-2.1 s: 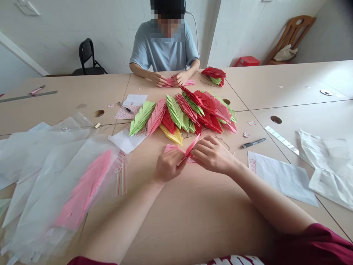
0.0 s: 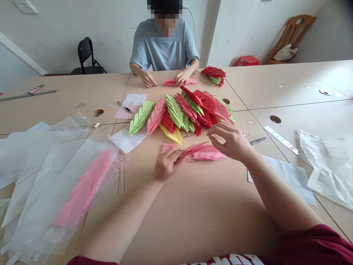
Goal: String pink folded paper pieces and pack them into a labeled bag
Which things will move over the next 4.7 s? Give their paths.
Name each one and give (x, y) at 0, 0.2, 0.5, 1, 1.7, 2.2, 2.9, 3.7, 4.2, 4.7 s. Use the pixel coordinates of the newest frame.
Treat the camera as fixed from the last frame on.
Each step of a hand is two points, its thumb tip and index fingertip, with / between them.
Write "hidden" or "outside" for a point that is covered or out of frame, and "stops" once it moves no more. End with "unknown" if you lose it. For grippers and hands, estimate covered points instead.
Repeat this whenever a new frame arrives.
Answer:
pink folded paper stack: (193, 149) (192, 151) (192, 153) (194, 157) (190, 147) (188, 151) (188, 152) (184, 150) (178, 149) (177, 150)
left hand: (184, 156)/(186, 151) (184, 156)/(187, 153) (185, 157)/(189, 154) (188, 162)/(194, 158) (179, 154)/(180, 152) (181, 153)/(181, 152) (187, 153)/(181, 158) (182, 149)/(176, 157) (177, 149)/(173, 153) (175, 150)/(170, 154)
right hand: (212, 138)/(208, 138) (202, 150)/(199, 149) (199, 151)/(196, 151) (197, 159)/(195, 161) (217, 145)/(214, 146) (192, 150)/(191, 154) (193, 148)/(194, 151) (197, 144)/(192, 153) (189, 159)/(189, 161) (197, 146)/(197, 149)

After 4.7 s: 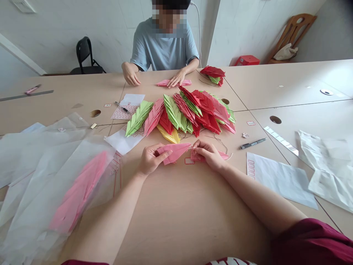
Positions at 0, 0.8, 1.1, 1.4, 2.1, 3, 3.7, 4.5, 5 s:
pink folded paper stack: (174, 152) (190, 148) (187, 153) (188, 153) (188, 150) (187, 152) (184, 153) (184, 149) (184, 149)
pink folded paper piece: hidden (166, 159) (162, 169) (162, 167) (168, 165) (171, 164) (173, 167) (175, 163) (176, 163)
left hand: (172, 152)/(168, 156) (170, 170)/(172, 164) (167, 173)/(173, 172) (165, 171)/(173, 166) (174, 164)/(176, 165) (179, 153)/(184, 156) (183, 152)/(186, 158) (180, 149)/(180, 149) (180, 149)/(182, 152)

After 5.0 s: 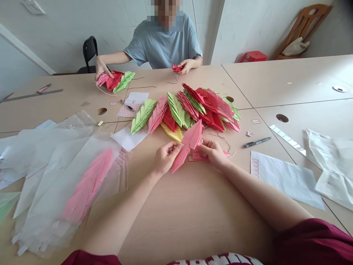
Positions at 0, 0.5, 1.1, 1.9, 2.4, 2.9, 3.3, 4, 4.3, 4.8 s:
pink folded paper stack: (188, 146) (187, 147) (185, 150) (183, 156) (168, 159) (173, 163) stops
left hand: (183, 145)/(185, 149) (185, 147)/(184, 147) (183, 148)/(179, 141) (183, 158)/(190, 157) (170, 144)/(183, 154) (175, 150)/(186, 165) (175, 150)/(186, 165) (174, 152)/(186, 166) stops
right hand: (197, 144)/(198, 149) (195, 146)/(196, 152) (195, 151)/(190, 152) (194, 152)/(192, 155) (192, 152)/(190, 155) (197, 149)/(196, 152) (200, 146)/(200, 149) (212, 137)/(212, 140) (211, 136)/(211, 140) (200, 145)/(191, 145)

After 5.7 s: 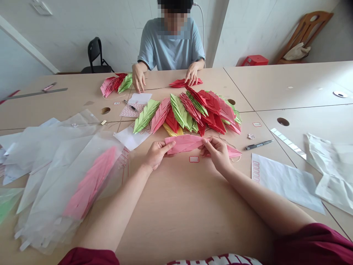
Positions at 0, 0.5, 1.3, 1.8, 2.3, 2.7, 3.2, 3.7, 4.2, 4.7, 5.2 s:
pink folded paper stack: (185, 144) (183, 148) (185, 150) (187, 156) (164, 162) (170, 159) (175, 169) (175, 161) (171, 157) (170, 156) (156, 159)
pink folded paper stack: (232, 152) (232, 152) (232, 152) (232, 152) (232, 152) (232, 152) (232, 152) (232, 152) (232, 152) (232, 152) (219, 158)
left hand: (176, 143)/(176, 148) (181, 148)/(182, 145) (185, 153)/(186, 147) (187, 160)/(184, 164) (160, 162)/(166, 156) (166, 158)/(176, 155) (179, 170)/(185, 157) (181, 165)/(178, 154) (176, 162)/(175, 149) (168, 150)/(174, 142) (183, 157)/(183, 145)
right hand: (204, 139)/(204, 146) (199, 146)/(201, 151) (196, 150)/(193, 153) (191, 159)/(192, 160) (195, 156)/(190, 157) (188, 165)/(182, 159) (196, 156)/(194, 156) (198, 156)/(196, 156) (196, 156)/(193, 156) (222, 148)/(222, 140) (219, 151)/(219, 148)

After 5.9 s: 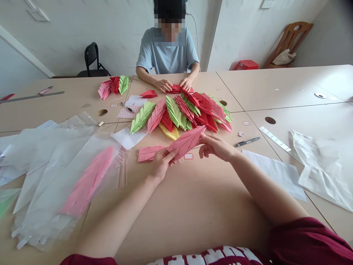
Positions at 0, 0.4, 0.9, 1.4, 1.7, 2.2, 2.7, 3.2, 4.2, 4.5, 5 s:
pink folded paper stack: (186, 142) (186, 145) (180, 146) (178, 146) (182, 148) (179, 149) (175, 149) (176, 153) (180, 148) (179, 150) (179, 153)
pink folded paper piece: hidden hidden (213, 128) (214, 138) (204, 137) stops
left hand: (178, 151)/(176, 157) (180, 151)/(178, 156) (178, 150)/(176, 154) (177, 151)/(175, 149) (179, 154)/(180, 150) (181, 153)/(182, 149) (180, 155)/(183, 152) (180, 156)/(184, 156) (179, 154)/(181, 152) (181, 156)/(181, 154) (181, 159)/(185, 157)
right hand: (202, 132)/(195, 141) (198, 140)/(209, 145) (219, 125)/(226, 131) (218, 135)/(224, 139) (214, 132)/(214, 133) (192, 148)/(189, 150) (187, 153)/(184, 153) (186, 156)/(183, 156) (193, 148)/(190, 148) (190, 152)/(189, 152) (188, 155)/(186, 156)

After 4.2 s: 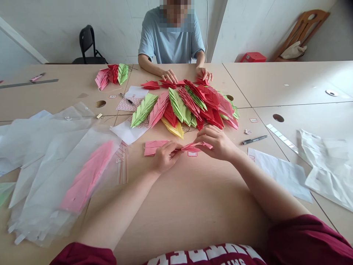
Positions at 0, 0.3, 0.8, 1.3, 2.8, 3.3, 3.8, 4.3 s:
pink folded paper stack: (190, 147) (190, 149) (189, 152) (191, 148) (188, 151) (188, 150) (186, 151) (184, 154)
left hand: (183, 151)/(185, 149) (185, 153)/(185, 150) (185, 156)/(189, 154) (185, 155)/(187, 155) (185, 154)/(188, 152) (185, 151)/(184, 150) (187, 152)/(185, 152) (186, 154)/(185, 156)
right hand: (198, 145)/(196, 145) (196, 150)/(194, 149) (193, 152)/(191, 153) (198, 149)/(197, 149) (192, 152)/(190, 152) (197, 147)/(196, 148) (193, 151)/(190, 151) (190, 154)/(184, 156)

